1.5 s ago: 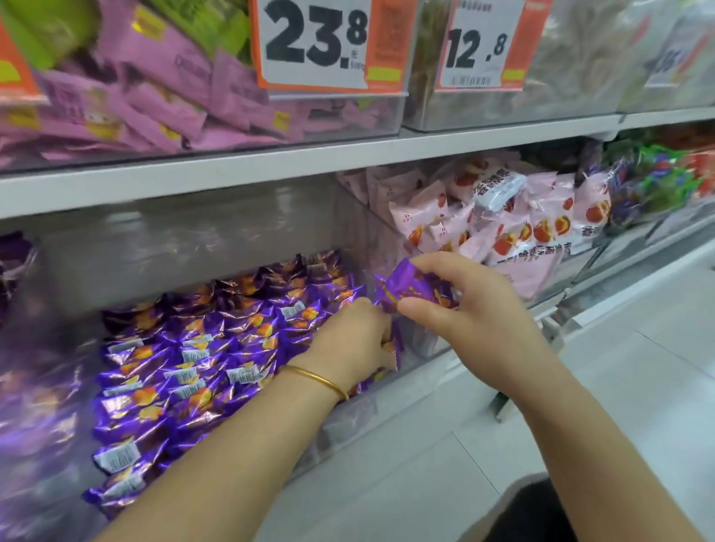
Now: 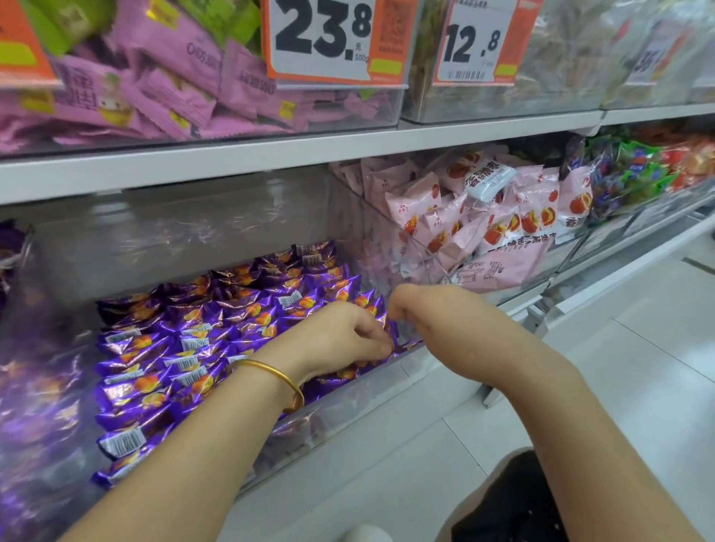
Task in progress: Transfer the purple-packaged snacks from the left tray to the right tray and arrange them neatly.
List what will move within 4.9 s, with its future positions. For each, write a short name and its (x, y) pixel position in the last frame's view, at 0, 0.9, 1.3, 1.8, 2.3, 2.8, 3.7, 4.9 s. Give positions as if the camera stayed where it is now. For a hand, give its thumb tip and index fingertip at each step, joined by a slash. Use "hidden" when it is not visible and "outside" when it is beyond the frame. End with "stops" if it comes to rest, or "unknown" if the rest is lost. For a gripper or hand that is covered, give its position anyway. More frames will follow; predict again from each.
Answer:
left hand: (390, 347)/(395, 352) (410, 349)/(393, 349) (419, 349)/(425, 346) (424, 351)/(426, 345) (400, 346)/(407, 339) (217, 315)/(244, 303) outside outside
right hand: (422, 310)/(390, 307) (451, 304)/(424, 292) (448, 303)/(422, 291) (444, 306)/(419, 291) (440, 299)/(419, 290) (320, 290)/(295, 286) outside outside

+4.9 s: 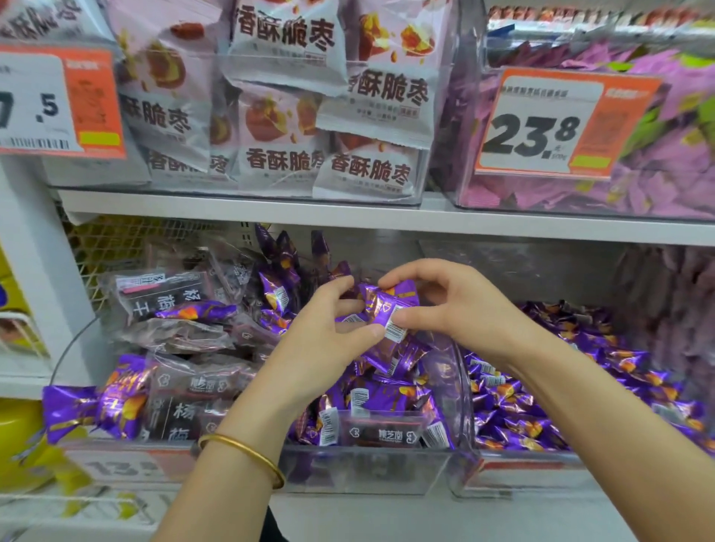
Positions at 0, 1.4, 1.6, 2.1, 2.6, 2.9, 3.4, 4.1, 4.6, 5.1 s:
purple snack packet: (388, 312) (480, 288) (448, 291) (447, 295) (442, 297) (445, 296) (449, 298) hidden hidden (449, 291)
purple snack packet: hidden (404, 354) (404, 354) (404, 354) (404, 354) (404, 354) (404, 354) (390, 352) (435, 294) (500, 295)
left hand: (382, 324)/(359, 272) (433, 283)/(441, 268) (427, 277)/(447, 265) (425, 274)/(445, 257) (414, 269)/(428, 253) (395, 265)/(410, 248) (380, 278)/(396, 265) (367, 346)/(372, 341) (426, 310)/(423, 279) (421, 284)/(424, 260)
right hand: (389, 318)/(377, 285) (475, 286)/(481, 272) (439, 296)/(450, 273) (446, 295)/(451, 263) (451, 298)/(456, 288) (456, 289)/(459, 293) (459, 292)/(464, 282) (392, 345)/(399, 336) (429, 305)/(447, 261) (492, 301)/(495, 279)

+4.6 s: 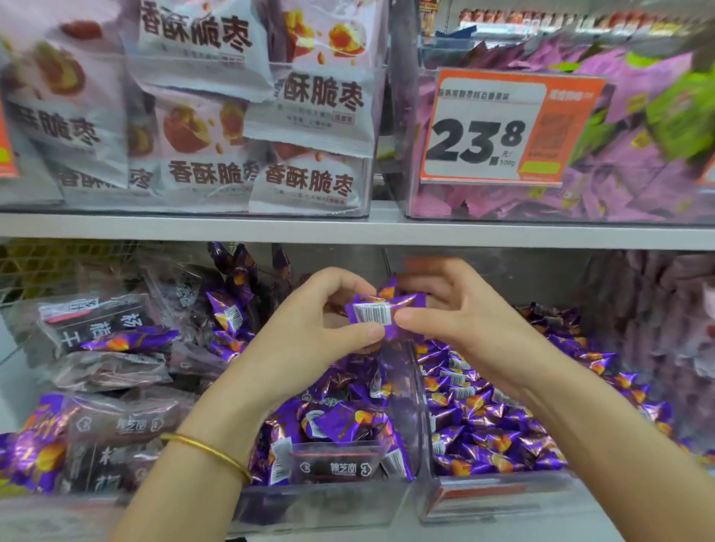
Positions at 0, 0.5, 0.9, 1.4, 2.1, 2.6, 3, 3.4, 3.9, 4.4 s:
purple snack packet: (385, 313) (464, 306) (420, 327) stops
purple snack packet: hidden hidden hidden hidden hidden (358, 323) (394, 291) (466, 300) (446, 341) (427, 346)
left hand: (381, 328)/(377, 295) (380, 297)/(383, 272) (382, 307)/(398, 286) (381, 306)/(394, 286) (368, 330)/(373, 297) (357, 324)/(357, 313) (378, 309)/(387, 277) (398, 312)/(416, 280) (391, 313)/(410, 289) (393, 312)/(411, 289)
right hand: (382, 324)/(402, 274) (458, 311)/(461, 288) (415, 329)/(434, 302) (411, 332)/(434, 303) (418, 309)/(433, 280) (416, 309)/(414, 291) (377, 303)/(384, 269) (459, 319)/(449, 282) (442, 357)/(438, 324) (424, 350)/(416, 325)

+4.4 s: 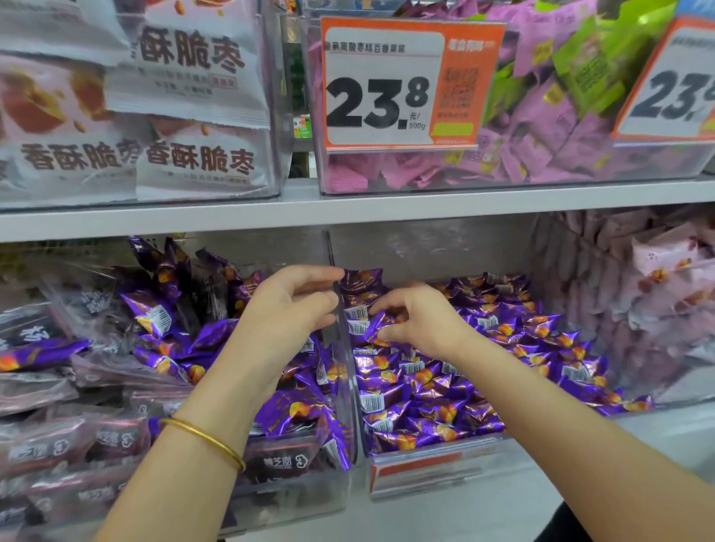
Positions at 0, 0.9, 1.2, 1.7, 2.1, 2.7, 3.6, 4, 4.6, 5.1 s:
purple snack packet: hidden hidden hidden hidden hidden hidden (350, 273) (341, 273) (426, 281) (395, 351)
purple snack packet: hidden hidden hidden hidden hidden (294, 327) (297, 290) (301, 260) (392, 255) (372, 345)
left hand: (331, 297)/(347, 270) (333, 297)/(348, 271) (331, 297)/(346, 273) (225, 292)/(248, 272) (295, 356)/(293, 287) (297, 341)/(296, 303) (295, 284)/(305, 259) (317, 255)/(324, 233) (332, 259)/(365, 251) (328, 276)/(356, 273)
right hand: (373, 331)/(365, 307) (362, 351)/(371, 322) (371, 350)/(382, 319) (349, 298)/(350, 287) (309, 308)/(282, 294) (308, 292)/(296, 274) (359, 270)/(357, 282) (351, 275)/(329, 272) (421, 285)/(421, 277) (384, 354)/(386, 328)

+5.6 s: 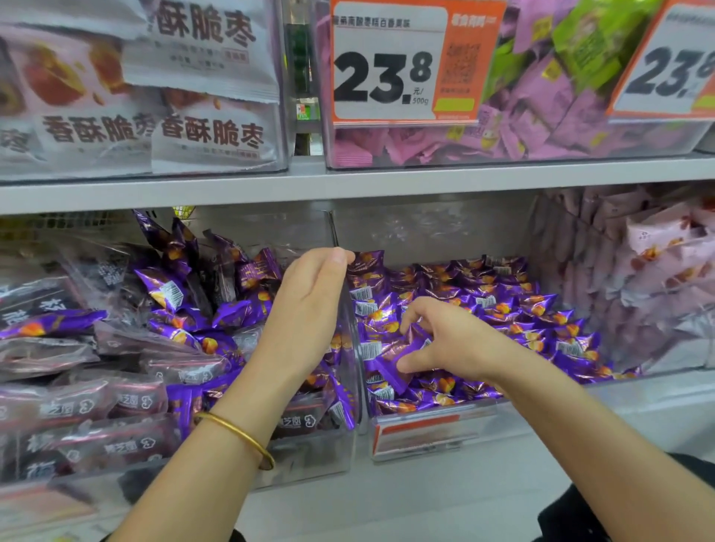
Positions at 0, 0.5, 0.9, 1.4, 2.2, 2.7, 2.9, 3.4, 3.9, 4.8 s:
purple snack packet: (399, 363) (389, 362) (396, 380) (396, 384) stops
purple snack packet: hidden hidden hidden (299, 377) (315, 374) (301, 311) (320, 282) (379, 273) (378, 275) (362, 271)
purple snack packet: hidden hidden hidden (339, 401) (339, 401) (331, 340) (327, 341) (405, 303) (403, 308) (392, 307)
purple snack packet: hidden hidden hidden hidden hidden hidden hidden (314, 328) (324, 343) (298, 261)
left hand: (334, 248)/(359, 247) (333, 244)/(358, 247) (319, 240)/(346, 244) (277, 254)/(285, 232) (325, 395)/(346, 344) (323, 325)/(315, 290) (329, 284)/(315, 262) (321, 326)/(319, 291) (325, 328)/(328, 322) (305, 270)/(295, 232)
right hand: (393, 367)/(398, 334) (389, 363)/(404, 335) (386, 371)/(403, 340) (390, 373)/(412, 336) (335, 304)/(319, 297) (343, 279)/(331, 268) (303, 307)/(296, 254) (395, 264)/(390, 261) (390, 268)/(386, 271) (382, 270)/(362, 271)

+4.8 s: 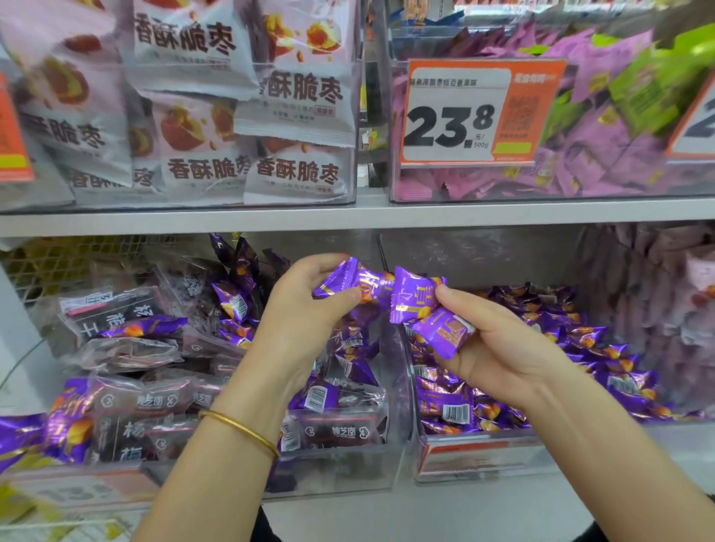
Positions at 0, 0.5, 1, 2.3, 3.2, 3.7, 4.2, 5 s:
purple snack packet: (414, 295) (458, 278) (477, 373) (468, 382) (475, 365) (457, 389) (458, 389) (445, 405)
purple snack packet: (444, 331) (483, 334) (524, 414) (532, 413) (534, 394) (519, 404) (519, 404) (447, 284)
purple snack packet: (355, 283) (408, 282) (427, 331) (426, 336) (426, 334) (426, 336) (429, 336) (433, 361)
left hand: (361, 291)/(354, 256) (443, 295)/(430, 261) (433, 329)/(456, 298) (433, 327)/(456, 313) (433, 324)/(457, 311) (432, 324)/(454, 310) (431, 325)/(454, 311) (414, 285)/(405, 255)
right hand: (436, 296)/(415, 295) (477, 288)/(458, 282) (486, 367)/(494, 365) (479, 388)/(488, 374) (484, 354)/(492, 349) (465, 368)/(467, 360) (467, 367)/(468, 362) (455, 276)/(466, 283)

